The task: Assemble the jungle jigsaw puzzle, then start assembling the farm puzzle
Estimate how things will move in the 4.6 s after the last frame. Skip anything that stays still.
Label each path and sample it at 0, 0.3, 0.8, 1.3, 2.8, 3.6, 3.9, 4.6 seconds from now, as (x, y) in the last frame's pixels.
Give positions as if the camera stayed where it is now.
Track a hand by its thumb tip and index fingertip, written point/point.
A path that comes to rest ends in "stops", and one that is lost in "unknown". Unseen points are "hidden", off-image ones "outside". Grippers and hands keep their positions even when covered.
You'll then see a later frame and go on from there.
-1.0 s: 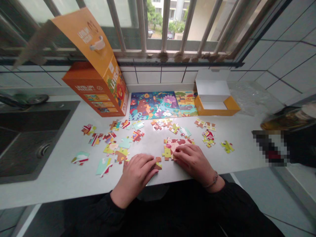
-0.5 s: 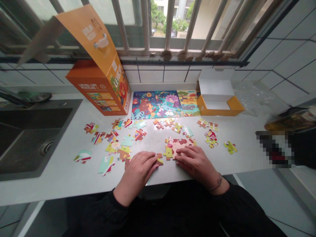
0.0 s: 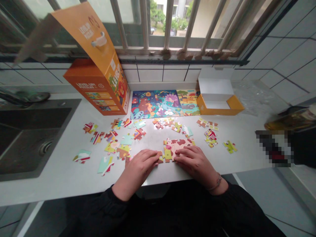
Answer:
pig puzzle section: (146, 159) (146, 160) (147, 166) (144, 165) (141, 165) stops
yellow-green and brown puzzle piece: (169, 122) (169, 122) (169, 122) (169, 122) (168, 121) (167, 169) (168, 170) (221, 150)
left hand: (156, 163)/(161, 157) (156, 164)/(160, 158) (156, 170)/(163, 165) (154, 169)/(159, 164) (150, 176)/(153, 174) unknown
right hand: (178, 161)/(174, 159) (179, 161)/(174, 159) (174, 155)/(170, 154) (177, 156)/(172, 155) (171, 124)/(170, 118) (175, 177)/(172, 173) (176, 179)/(173, 176) (219, 157)/(219, 148)

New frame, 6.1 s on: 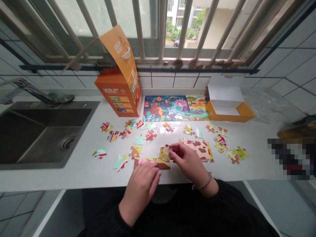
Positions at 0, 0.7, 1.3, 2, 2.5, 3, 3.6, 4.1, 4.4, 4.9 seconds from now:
pig puzzle section: (153, 163) (159, 167) stops
green and pale pink puzzle piece: (165, 153) (155, 154) (153, 155) (152, 154) (151, 155) (147, 156) stops
left hand: (159, 172)/(161, 170) (166, 186)/(171, 176) (162, 183)/(166, 173) (160, 180)/(158, 163) (161, 180)/(159, 164) (154, 179)/(152, 166) (133, 153)/(129, 151) (133, 153)/(128, 149) (131, 153)/(127, 149) (131, 153)/(129, 147)
right hand: (170, 153)/(170, 150) (159, 152)/(158, 149) (158, 154)/(156, 151) (156, 157)/(155, 155) (160, 159)/(156, 159) (204, 156)/(199, 151) (208, 155)/(203, 151) stops

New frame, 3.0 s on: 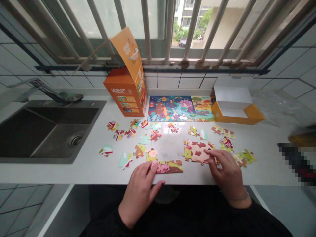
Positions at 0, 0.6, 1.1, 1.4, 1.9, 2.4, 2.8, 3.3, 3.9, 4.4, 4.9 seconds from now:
brown and lime puzzle piece: (140, 151) (139, 149) (138, 149) (136, 148) (135, 148) (153, 156) (166, 156) (161, 156) stops
left hand: (159, 179)/(157, 165) (138, 151)/(134, 150) (138, 152)/(134, 148) (136, 152)/(133, 147) (136, 152)/(134, 145) (154, 154)/(159, 146) (163, 155)/(161, 140) (155, 167)/(157, 163) (157, 168)/(161, 159) (159, 174)/(165, 168) (159, 174)/(165, 168)
right hand: (210, 158)/(205, 153) (214, 157)/(208, 153) (214, 158)/(208, 153) (213, 158)/(208, 153) (214, 157)/(208, 153) (192, 163)/(187, 158) (168, 158)/(166, 153) (165, 155)/(165, 151) (165, 154)/(165, 157) (177, 151)/(176, 152) (201, 135)/(202, 132)

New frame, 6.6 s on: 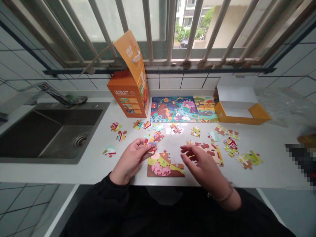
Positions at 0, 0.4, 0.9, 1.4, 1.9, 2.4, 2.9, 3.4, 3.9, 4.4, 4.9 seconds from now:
plain mint puzzle piece: (147, 138) (147, 138) (147, 138) (147, 138) (147, 138) (147, 138) (147, 138) (147, 138) (143, 139) (138, 140) (133, 139)
left hand: (153, 145)/(146, 145) (158, 150)/(154, 153) (157, 164)/(160, 160) (159, 170)/(163, 163) (158, 170)/(163, 164) (159, 170)/(163, 164) (158, 169)/(159, 160) (156, 169)/(157, 159) (144, 147)/(149, 139) (138, 145)/(136, 143) (110, 131)/(108, 129)
right hand: (183, 155)/(181, 150) (159, 147)/(159, 147) (162, 144)/(160, 143) (160, 146)/(159, 145) (159, 144)/(158, 145) (159, 146)/(155, 145) (158, 147)/(157, 148) (158, 152)/(154, 153) (185, 169)/(182, 167) (198, 172)/(195, 168) (198, 171)/(195, 167)

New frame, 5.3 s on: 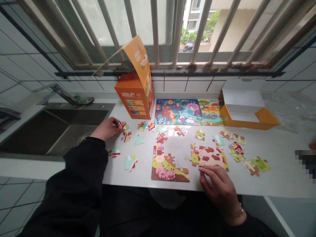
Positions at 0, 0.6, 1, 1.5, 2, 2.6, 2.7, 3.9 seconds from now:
red barn window puzzle piece: (134, 134) (170, 148) (177, 160) (183, 141) (182, 141) hidden hidden hidden
right hand: (203, 174)/(200, 171) (189, 163)/(186, 156) (183, 161)/(182, 157) (186, 145)/(188, 138) (180, 142)/(179, 137) (167, 140)/(166, 141) stops

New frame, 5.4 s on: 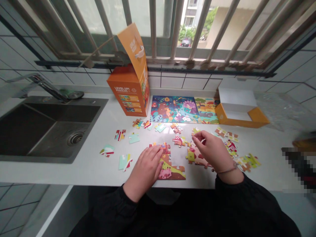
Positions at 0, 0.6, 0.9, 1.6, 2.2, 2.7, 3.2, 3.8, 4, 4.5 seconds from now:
red barn window puzzle piece: (179, 141) (179, 141) (178, 142) (171, 148) (172, 145) (164, 136) (164, 136) (169, 134) (175, 135) (176, 153)
left hand: (160, 162)/(165, 151) (163, 167)/(165, 152) (162, 167)/(161, 155) (168, 167)/(168, 150) (168, 167)/(168, 152) (168, 167)/(169, 153) (168, 167)/(169, 152) (163, 164)/(161, 170) (164, 167)/(159, 176) (165, 166)/(161, 172)
right hand: (194, 139)/(195, 141) (185, 143)/(183, 140) (184, 145)/(183, 143) (179, 152)/(176, 155) (180, 150)/(177, 149) (172, 140)/(167, 142) (171, 141)/(167, 141) (176, 140)/(171, 138) (183, 143)/(179, 141) (186, 159)/(181, 156)

